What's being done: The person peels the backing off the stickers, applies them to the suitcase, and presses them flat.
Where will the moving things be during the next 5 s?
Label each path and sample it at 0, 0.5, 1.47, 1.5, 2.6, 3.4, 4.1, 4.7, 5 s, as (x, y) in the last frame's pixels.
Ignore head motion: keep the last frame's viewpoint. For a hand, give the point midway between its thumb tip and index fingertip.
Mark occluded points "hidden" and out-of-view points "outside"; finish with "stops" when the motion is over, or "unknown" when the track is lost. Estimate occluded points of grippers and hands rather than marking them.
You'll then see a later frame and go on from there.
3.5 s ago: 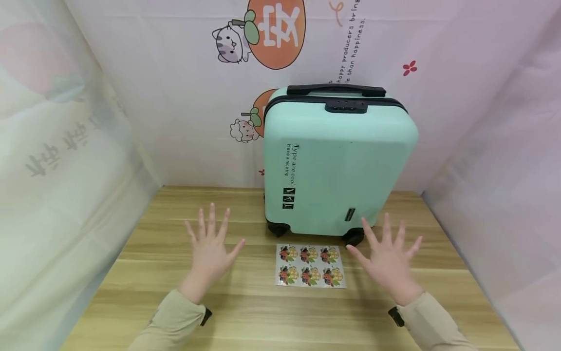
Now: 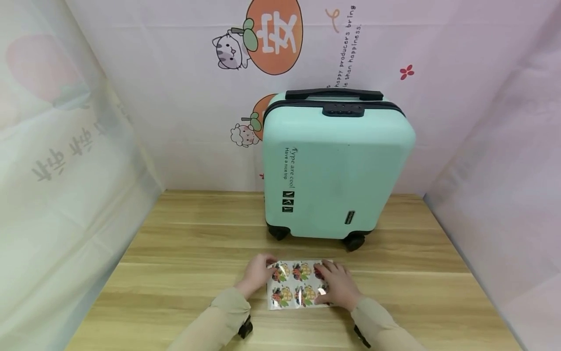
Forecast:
white sheet of floral stickers: (302, 284) (305, 277) (307, 269) (307, 269) (306, 258) (301, 259) stops
colorful floral sticker: (280, 272) (282, 266) (280, 258) (280, 258) (283, 252) (288, 251) stops
left hand: (283, 266) (284, 259) (278, 248) (278, 248) (280, 243) (285, 239) (288, 238) stops
right hand: (319, 284) (324, 266) (340, 248) (340, 248) (343, 239) (301, 246) (295, 249) stops

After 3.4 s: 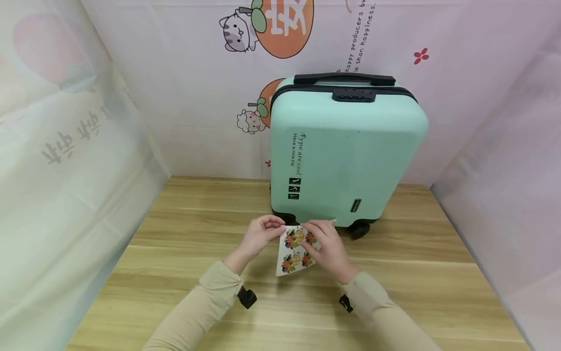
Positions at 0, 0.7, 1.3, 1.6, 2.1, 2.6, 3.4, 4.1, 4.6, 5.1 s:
white sheet of floral stickers: (307, 247) (303, 246) (305, 244) (305, 246) (305, 244) (303, 250) (303, 254) stops
colorful floral sticker: (294, 239) (295, 241) (296, 240) (296, 240) (301, 244) (303, 242) (306, 226) (314, 213) (308, 210) (301, 213)
left hand: (291, 227) (294, 226) (295, 226) (296, 225) (292, 225) (285, 230) (274, 235) (272, 229) (299, 221) (299, 218)
right hand: (306, 234) (300, 237) (300, 238) (300, 238) (303, 243) (305, 248) (320, 228) (331, 219) (328, 217) (319, 221)

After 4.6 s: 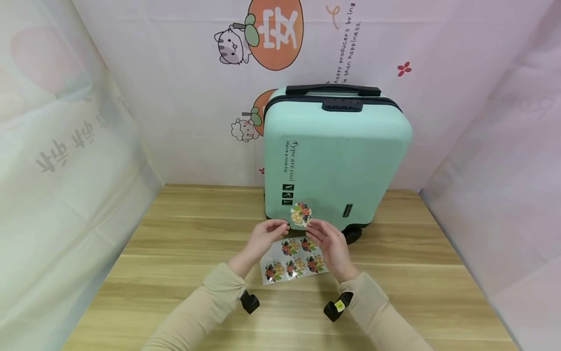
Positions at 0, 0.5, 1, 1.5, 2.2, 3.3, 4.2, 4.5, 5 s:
colorful floral sticker: (301, 214) (295, 217) (293, 216) (295, 232) (302, 214) (310, 162) (310, 154) stops
left hand: (292, 226) (293, 223) (290, 216) (295, 226) (286, 202) (305, 161) (304, 157) (303, 157) (309, 152)
right hand: (321, 221) (312, 225) (316, 224) (306, 224) (314, 212) (323, 162) (323, 153) stops

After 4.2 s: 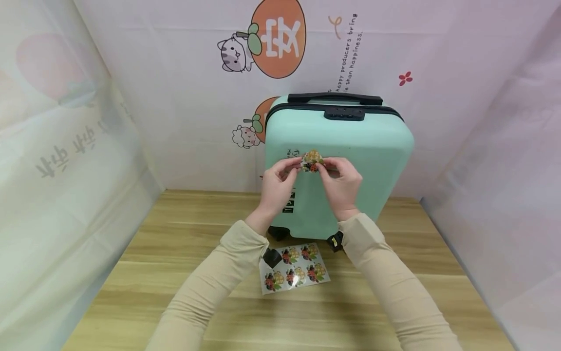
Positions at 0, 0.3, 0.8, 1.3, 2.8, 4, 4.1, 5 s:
left hand: (306, 164) (305, 164) (310, 159) (309, 159) (297, 156) (291, 142) stops
right hand: (325, 160) (324, 161) (324, 161) (325, 159) (326, 153) (313, 169) (318, 165) (311, 172)

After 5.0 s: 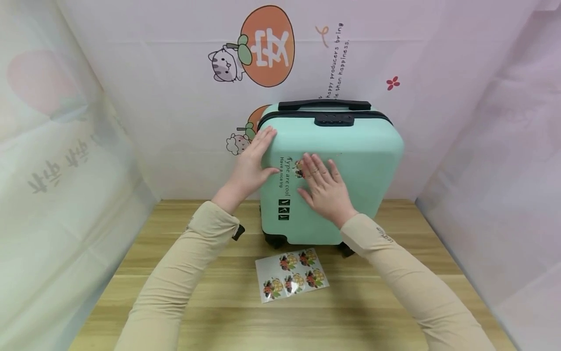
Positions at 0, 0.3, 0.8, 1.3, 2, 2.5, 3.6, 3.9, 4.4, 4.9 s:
right hand: (304, 177) (297, 186) (299, 188) (317, 182) (299, 186) (312, 172) (315, 235) (315, 247) (313, 259) (306, 267)

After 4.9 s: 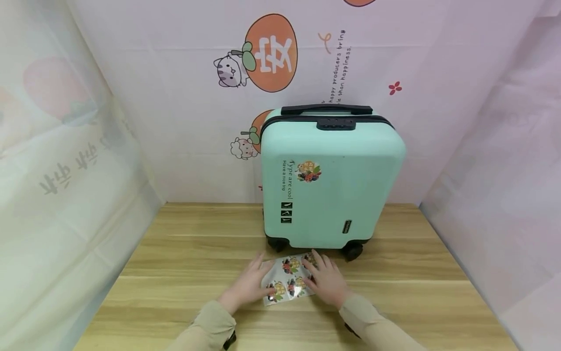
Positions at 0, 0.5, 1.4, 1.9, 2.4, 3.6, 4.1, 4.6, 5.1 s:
white sheet of floral stickers: (295, 278) (295, 278) (295, 280) (299, 283) (298, 276) (291, 279) (286, 281) (286, 280) (284, 269)
left hand: (280, 275) (278, 282) (277, 277) (279, 267) (278, 259) (287, 253) (290, 251) (288, 244) (288, 235)
right hand: (309, 270) (307, 279) (307, 282) (307, 262) (311, 258) (300, 256) (294, 260) (293, 256) (294, 252)

